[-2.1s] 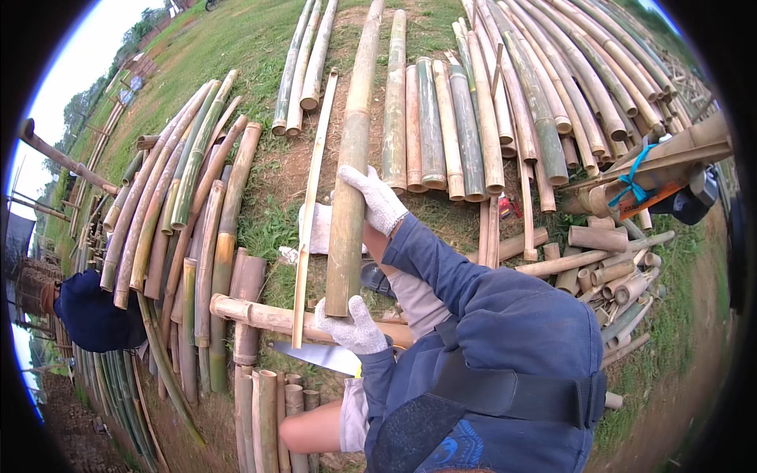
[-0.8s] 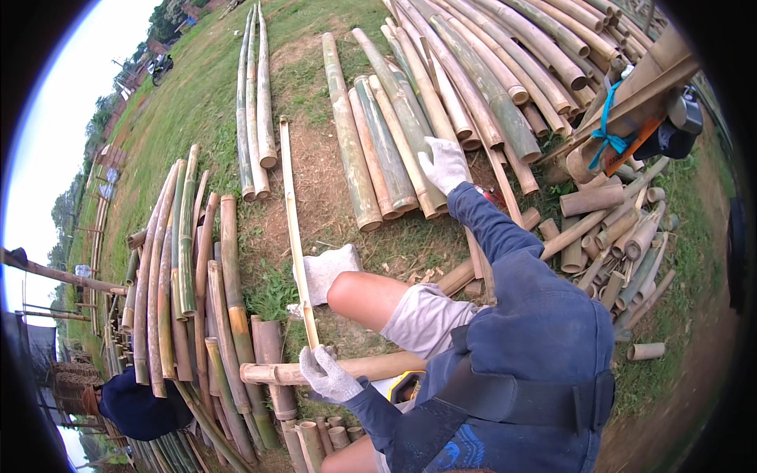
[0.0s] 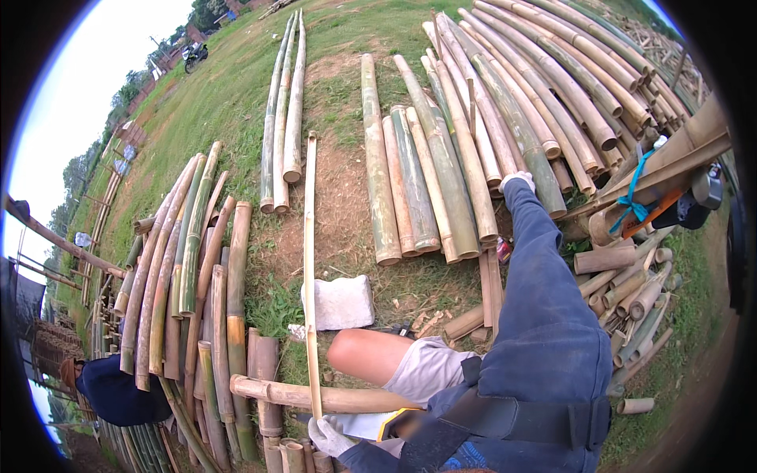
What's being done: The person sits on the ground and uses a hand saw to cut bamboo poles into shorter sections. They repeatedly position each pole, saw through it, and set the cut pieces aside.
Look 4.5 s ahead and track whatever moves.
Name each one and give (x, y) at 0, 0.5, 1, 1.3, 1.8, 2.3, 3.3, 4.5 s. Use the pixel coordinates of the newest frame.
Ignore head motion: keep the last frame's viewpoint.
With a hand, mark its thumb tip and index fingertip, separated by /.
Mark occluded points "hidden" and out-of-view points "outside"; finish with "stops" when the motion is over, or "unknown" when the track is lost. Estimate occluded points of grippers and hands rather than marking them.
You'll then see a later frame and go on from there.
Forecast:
long split bamboo measuring slat: (310, 266) (307, 270) (304, 303) stops
slender pale brown bamboo pole: (483, 104) (485, 117) (506, 187) (510, 194) (500, 246) (485, 242) (282, 399) (324, 318)
left hand: (320, 422)/(312, 420) (320, 418)/(313, 415) (416, 333)/(400, 310) (542, 285)/(530, 266) (522, 379)/(495, 336) (451, 421)/(424, 355) outside (324, 437)/(338, 452)
right hand: (504, 188)/(516, 180) (497, 188)/(499, 190) (546, 311)/(505, 308) (535, 340)/(520, 330) (522, 172)/(480, 182) (522, 160)/(479, 155) (299, 373)/(275, 374) (323, 288)/(324, 280)

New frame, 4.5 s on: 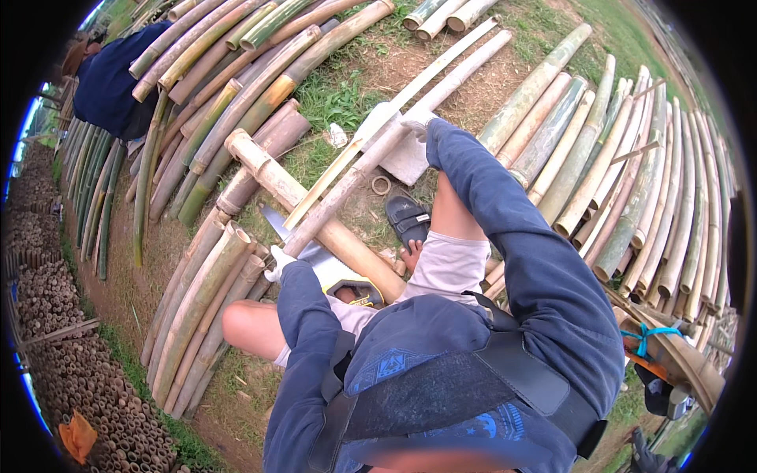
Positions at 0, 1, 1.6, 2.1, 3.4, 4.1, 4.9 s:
long split bamboo measuring slat: (373, 128) (399, 126) (396, 124) (390, 119) (375, 148) (402, 112) (407, 118)
slender pale brown bamboo pole: (384, 144) (411, 129) (409, 129) (405, 131) (387, 153) (409, 124) (410, 128)
left hand: (272, 246)/(270, 269) (317, 237)/(309, 225) (350, 183)/(343, 172) (329, 203)/(317, 192) (299, 247)/(298, 233) (316, 225)/(301, 214) (322, 242)/(308, 226)
right hand: (397, 121)/(401, 116) (417, 101)/(424, 114) (421, 98)/(421, 113) (426, 96)/(423, 113) (417, 99)/(420, 113) stops

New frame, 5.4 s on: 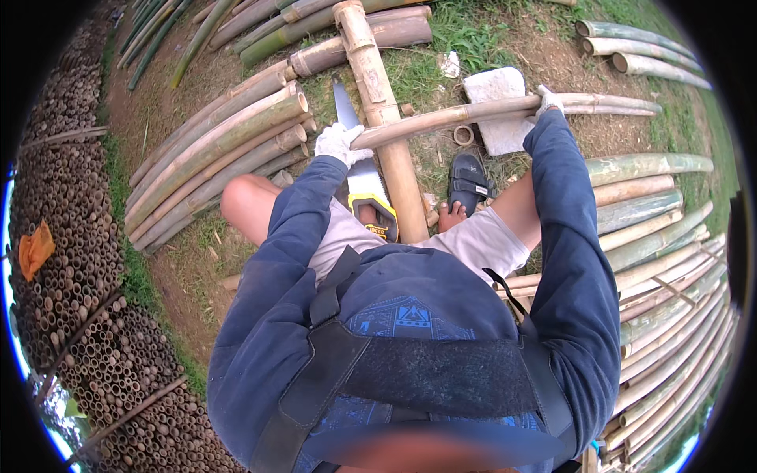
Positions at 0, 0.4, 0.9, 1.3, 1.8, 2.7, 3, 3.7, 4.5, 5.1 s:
long split bamboo measuring slat: (497, 106) (478, 108) (483, 108) (486, 112) (495, 111) (498, 110) (499, 110) (503, 110) (517, 108) (508, 107)
slender pale brown bamboo pole: (497, 112) (480, 114) (486, 115) (487, 116) (499, 116) (498, 114) (499, 114) (503, 114) (516, 113) (508, 112)
thin bamboo sliver: hidden hidden hidden hidden hidden hidden hidden hidden outside (393, 6)
left hand: (368, 157)/(357, 129) (352, 164)/(324, 142) (336, 140)/(332, 137) (350, 145)/(341, 142) (364, 132)/(362, 116) (366, 135)/(364, 134) (369, 132)/(367, 133) outside (507, 73)/(512, 63) (326, 7)/outside
right hand: (538, 84)/(538, 96) (537, 82)/(540, 96) (536, 84)/(553, 98) (530, 89)/(543, 106) (527, 92)/(545, 116) stops

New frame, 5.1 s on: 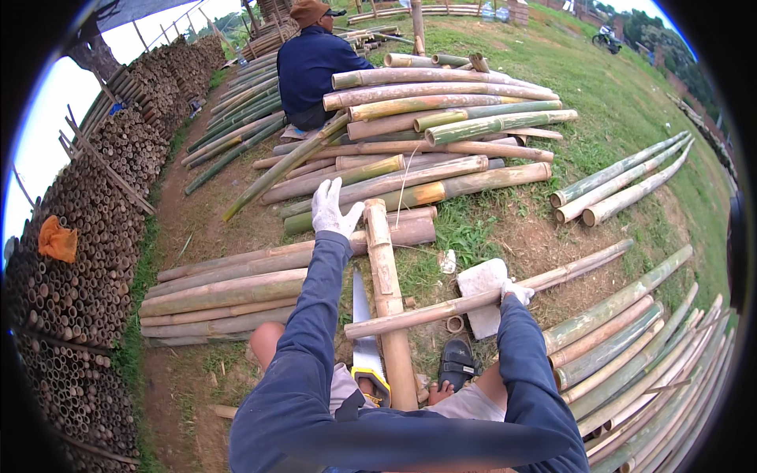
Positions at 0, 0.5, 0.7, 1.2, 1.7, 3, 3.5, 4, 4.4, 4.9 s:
long split bamboo measuring slat: (494, 293) (481, 298) (477, 297) (497, 293) (500, 270) (501, 266) (499, 266) (475, 276) (477, 268) (482, 267)
slender pale brown bamboo pole: (494, 298) (482, 303) (479, 302) (496, 299) (500, 276) (502, 273) (501, 273) (476, 283) (481, 277) (483, 278)
left hand: (360, 207)/(338, 183) (348, 312)/(350, 315) (342, 311)/(352, 317) (363, 317)/(358, 319) (371, 298)/(365, 301) (372, 289)/(366, 294) (366, 291)/(363, 292) (344, 297)/(349, 297) (360, 300)/(361, 297) (367, 294)/(367, 296)
right hand: (508, 281)/(527, 291) (509, 280)/(531, 292) (510, 278)/(533, 290) (509, 283)/(529, 297) (511, 258)/(531, 276) (444, 286)/(459, 272) (447, 288)/(467, 274) (449, 284)/(467, 267) (450, 277)/(459, 263) (426, 286)/(430, 274)

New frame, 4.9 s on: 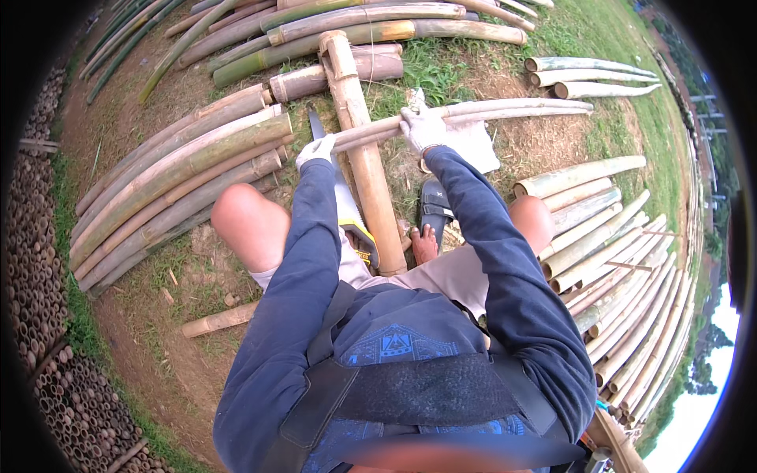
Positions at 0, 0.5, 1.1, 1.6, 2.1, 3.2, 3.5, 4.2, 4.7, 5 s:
hand saw with yellow and black handle: (347, 210) (347, 210) (341, 204) (351, 214) (362, 225) (346, 197) (346, 185) (342, 177) (334, 151) (363, 223)
left hand: (330, 135)/(327, 138) (331, 132)/(325, 135) (326, 132)/(321, 135) (306, 125)/(299, 125) (284, 136)/(279, 134) (320, 139)/(316, 140) stops
right hand: (403, 122)/(406, 110) (361, 158)/(371, 139) (348, 258)/(347, 248) (352, 273)/(351, 261) (380, 307)/(383, 284) (352, 260)/(362, 241) (348, 238)/(362, 220) (345, 232)/(356, 211) (334, 202)/(346, 183) (368, 272)/(378, 255)

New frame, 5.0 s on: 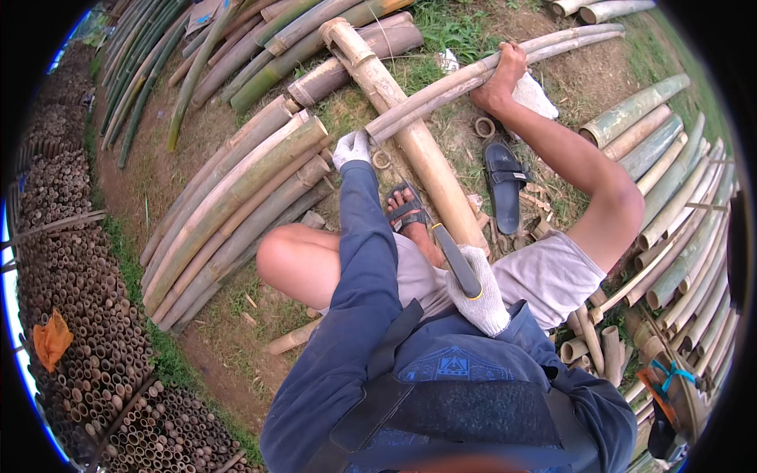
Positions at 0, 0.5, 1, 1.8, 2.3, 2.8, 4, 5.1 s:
slender pale brown bamboo pole: (486, 76) (487, 75) (486, 76) (497, 71) (527, 59) (524, 58) (526, 57) (497, 71)
hand saw with yellow and black handle: (426, 215) (382, 149) (400, 177) (441, 241) (404, 192) (388, 167) (389, 173) (400, 175)
left hand: (360, 130)/(356, 132) (362, 138)/(358, 132) (370, 145)/(365, 132) (364, 145)/(361, 137) (358, 146)/(354, 137) (358, 138)/(355, 133) (356, 129)/(357, 132) (361, 131)/(362, 135)
right hand: (444, 266)/(451, 245) (400, 199)/(406, 175) (425, 232)/(431, 205) (455, 285)/(459, 257) (415, 235)/(416, 212) (409, 213)/(408, 198) (407, 226)/(406, 207) (411, 224)/(421, 191)

